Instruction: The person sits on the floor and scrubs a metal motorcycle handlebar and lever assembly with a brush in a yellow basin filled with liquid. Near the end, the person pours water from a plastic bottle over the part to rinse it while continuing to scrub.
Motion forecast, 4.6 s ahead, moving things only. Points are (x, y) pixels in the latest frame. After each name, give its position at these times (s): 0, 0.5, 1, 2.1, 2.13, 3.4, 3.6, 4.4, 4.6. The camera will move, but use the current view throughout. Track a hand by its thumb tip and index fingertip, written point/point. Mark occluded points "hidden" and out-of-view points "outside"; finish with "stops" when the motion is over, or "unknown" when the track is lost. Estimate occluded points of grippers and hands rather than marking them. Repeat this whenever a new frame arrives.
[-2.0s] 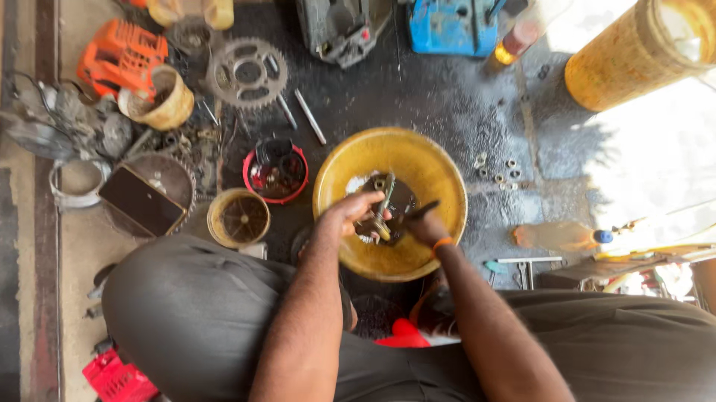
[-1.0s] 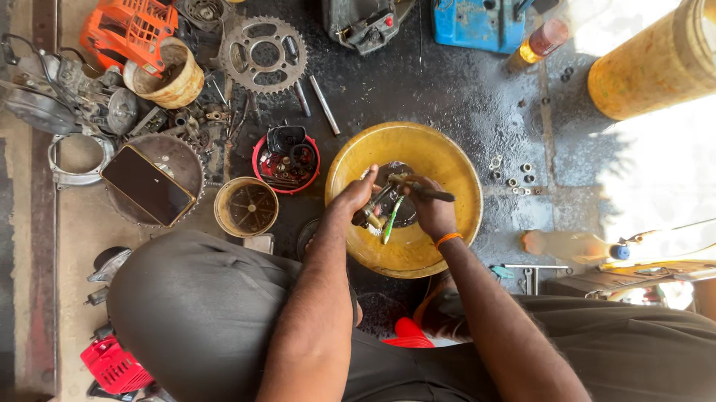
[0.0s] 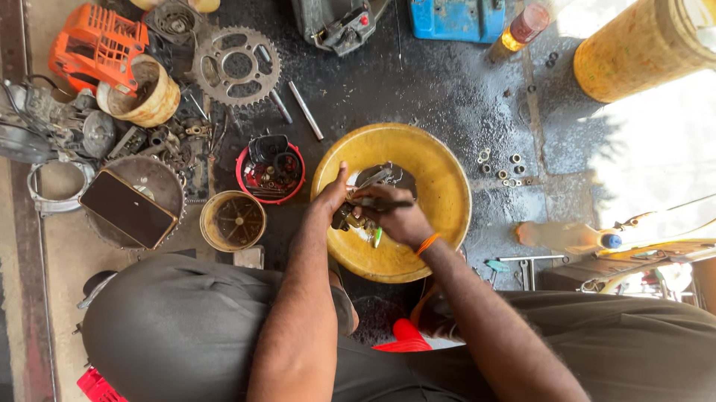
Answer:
metal lever assembly: (358, 199) (364, 219) (356, 195) (350, 183) (348, 183) (361, 191) (359, 190) (364, 181) (359, 177)
black-handled brush: (380, 203) (426, 170) (413, 171) (397, 202) (396, 202) (412, 179) (421, 178) (436, 193) (429, 199)
left hand: (348, 155)/(371, 190) (379, 215)/(373, 214) (352, 209)/(354, 200) (343, 167)/(343, 178) (341, 166)/(341, 176) (349, 172)/(362, 187) (346, 170)/(361, 184) (371, 171)/(349, 171) (364, 169)/(346, 174)
right hand: (362, 207)/(359, 196) (400, 173)/(399, 165) (385, 183)/(387, 181) (385, 207)/(394, 207) (382, 212)/(391, 211) (381, 187)/(377, 187) (392, 177)/(388, 179) (416, 182)/(418, 177) (419, 192)/(424, 186)

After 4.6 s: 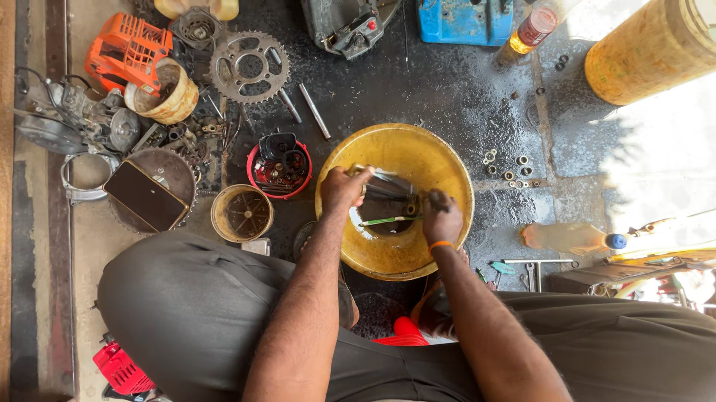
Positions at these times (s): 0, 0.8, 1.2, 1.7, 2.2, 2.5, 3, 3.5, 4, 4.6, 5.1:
metal lever assembly: (367, 178) (361, 183) (358, 175) (352, 181) (358, 179) (360, 184) (372, 171) (388, 177) (392, 160) (393, 166) (390, 166)
black-handled brush: (435, 200) (414, 207) (398, 201) (373, 215) (373, 213) (423, 203) (429, 182) (431, 185) (406, 190) (425, 177) (415, 196)
left hand: (371, 169)/(354, 175) (358, 167)/(357, 178) (354, 164)/(357, 175) (346, 168)/(349, 181) (353, 168)/(354, 182) (354, 169)/(355, 176) (364, 155)/(375, 156) (373, 150)/(385, 154) (384, 149)/(385, 144) (384, 150)/(388, 145) (378, 146)/(387, 150)
right hand: (425, 193)/(431, 187) (392, 212)/(390, 204) (381, 196)/(381, 182) (364, 205)/(362, 190) (367, 210)/(364, 190) (411, 201)/(407, 190) (399, 187)/(395, 182) (407, 182)/(402, 170) (399, 180)/(391, 169) (413, 176)/(409, 165) (402, 187)/(396, 174)

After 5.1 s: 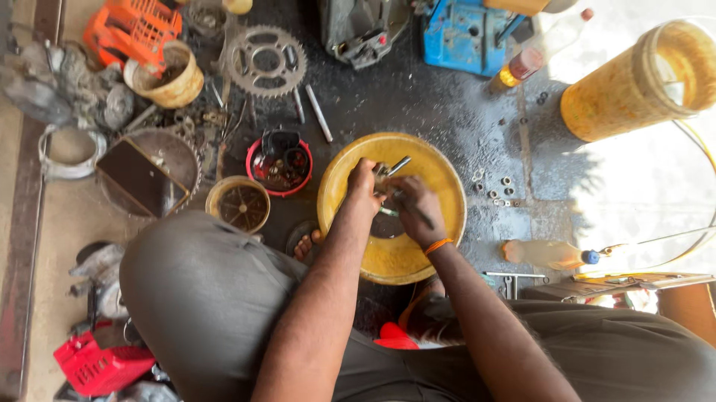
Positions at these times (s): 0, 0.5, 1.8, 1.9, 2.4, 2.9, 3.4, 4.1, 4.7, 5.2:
metal lever assembly: (384, 175) (375, 179) (386, 170) (392, 170) (394, 173) (397, 181) (397, 189) (395, 188) (403, 179) (401, 180)
black-handled brush: (409, 205) (402, 208) (395, 235) (395, 232) (430, 198) (439, 195) (439, 190) (422, 203) (437, 200) (441, 197)
left hand: (374, 155)/(381, 160) (362, 160)/(372, 165) (392, 154)/(391, 173) (396, 158)/(393, 174) (399, 159)/(385, 174) (395, 160)/(390, 175) (394, 163)/(397, 179) (396, 163)/(397, 176) (399, 162)/(392, 178) (405, 161)/(398, 183)
right hand: (397, 196)/(393, 182) (390, 201)/(387, 188) (389, 235)/(390, 227) (393, 229)/(392, 226) (413, 194)/(410, 184) (419, 190)/(415, 179) (417, 190)/(412, 182) (415, 195)/(410, 185) (419, 194)/(415, 183) (429, 190)/(425, 184)

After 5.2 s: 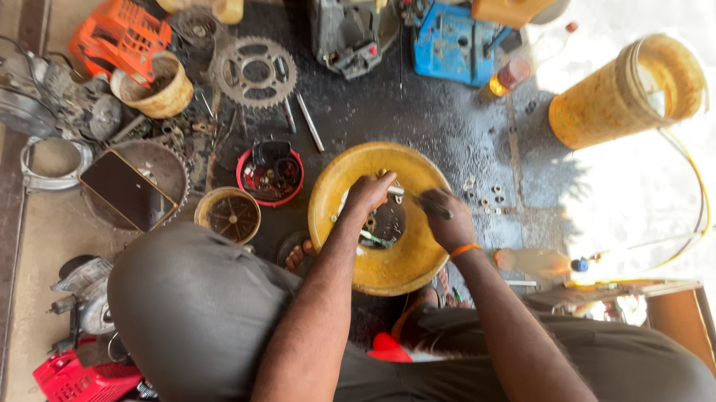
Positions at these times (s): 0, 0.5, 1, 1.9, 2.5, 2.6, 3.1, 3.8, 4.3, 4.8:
metal lever assembly: (392, 189) (379, 193) (372, 183) (371, 197) (367, 187) (369, 182) (363, 185) (363, 188) (366, 190) (371, 192)
black-handled brush: (432, 205) (407, 231) (441, 183) (420, 202) (417, 204) (410, 203) (419, 202) (436, 192) (400, 226) (414, 194)
left hand: (396, 170)/(389, 191) (385, 179)/(372, 197) (378, 177)/(372, 176) (373, 153)/(377, 173) (373, 161)/(372, 179) (373, 161)/(369, 178) (362, 150)/(368, 177) (358, 150)/(359, 179) (368, 160)/(354, 173) (372, 151)/(376, 173)
right hand: (420, 199)/(415, 193) (390, 223)/(393, 224) (407, 187)/(406, 178) (396, 197)/(399, 189) (389, 196)/(389, 181) (386, 197)/(387, 184) (385, 195)/(387, 186) (414, 188)/(412, 182) (385, 220)/(387, 222) (392, 190)/(393, 184)

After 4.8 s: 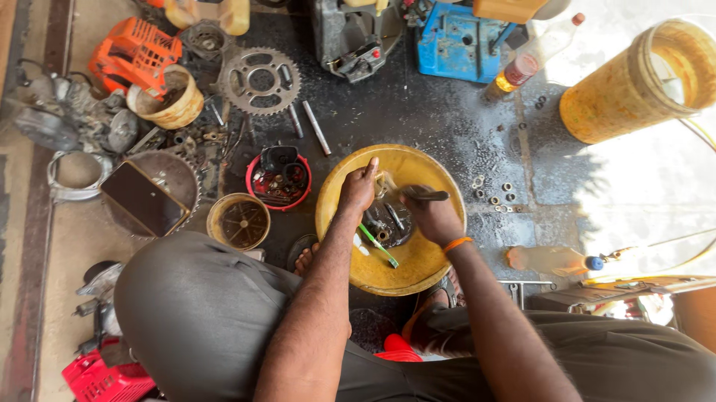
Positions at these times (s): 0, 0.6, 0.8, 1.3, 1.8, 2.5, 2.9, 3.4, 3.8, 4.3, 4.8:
black-handled brush: (421, 195) (414, 197) (416, 194) (430, 193) (414, 198) (434, 190) (433, 217) (435, 188) (417, 202) (410, 205) (438, 195)
left hand: (378, 155)/(383, 176) (376, 152)/(376, 161) (379, 154)/(382, 166) (381, 151)/(392, 174) (382, 154)/(387, 176) (394, 167)/(390, 189) (396, 178)/(373, 174) (367, 175)/(364, 181) (362, 168)/(364, 177) (368, 171)/(364, 177) (374, 162)/(370, 169)
right hand: (398, 192)/(400, 187) (400, 195)/(399, 187) (400, 196)/(398, 181) (409, 193)/(401, 180) (406, 197)/(401, 183) (414, 198)/(414, 187) (416, 212)/(416, 209) (406, 192)/(403, 187) (397, 201)/(397, 189) (396, 201)/(397, 190) (424, 189)/(426, 181)

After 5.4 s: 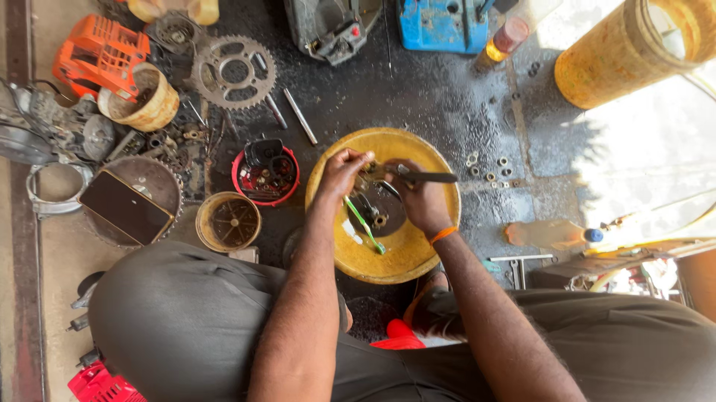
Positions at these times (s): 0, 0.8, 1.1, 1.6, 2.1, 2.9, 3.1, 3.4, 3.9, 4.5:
metal lever assembly: (367, 176) (358, 181) (365, 190) (335, 197) (334, 189) (352, 191) (357, 190) (361, 192) (371, 192) (367, 194)
black-handled brush: (417, 175) (444, 172) (424, 194) (407, 204) (403, 201) (425, 177) (406, 175) (392, 184) (418, 175) (417, 177)
left hand: (370, 155)/(365, 162) (368, 152)/(360, 161) (365, 174)/(346, 160) (315, 193)/(312, 171) (319, 183)/(324, 173) (340, 163)/(346, 177) (335, 146)/(354, 173) (336, 141)/(360, 174) (341, 139)/(363, 180) (330, 142)/(372, 166)
right hand: (392, 182)/(394, 172) (420, 176)/(417, 174) (405, 193)/(406, 190) (392, 202)/(397, 198) (395, 195)/(399, 195) (392, 176)/(394, 179) (376, 184)/(372, 173) (374, 188)/(368, 177) (390, 181)/(389, 172) (386, 186)/(385, 177)

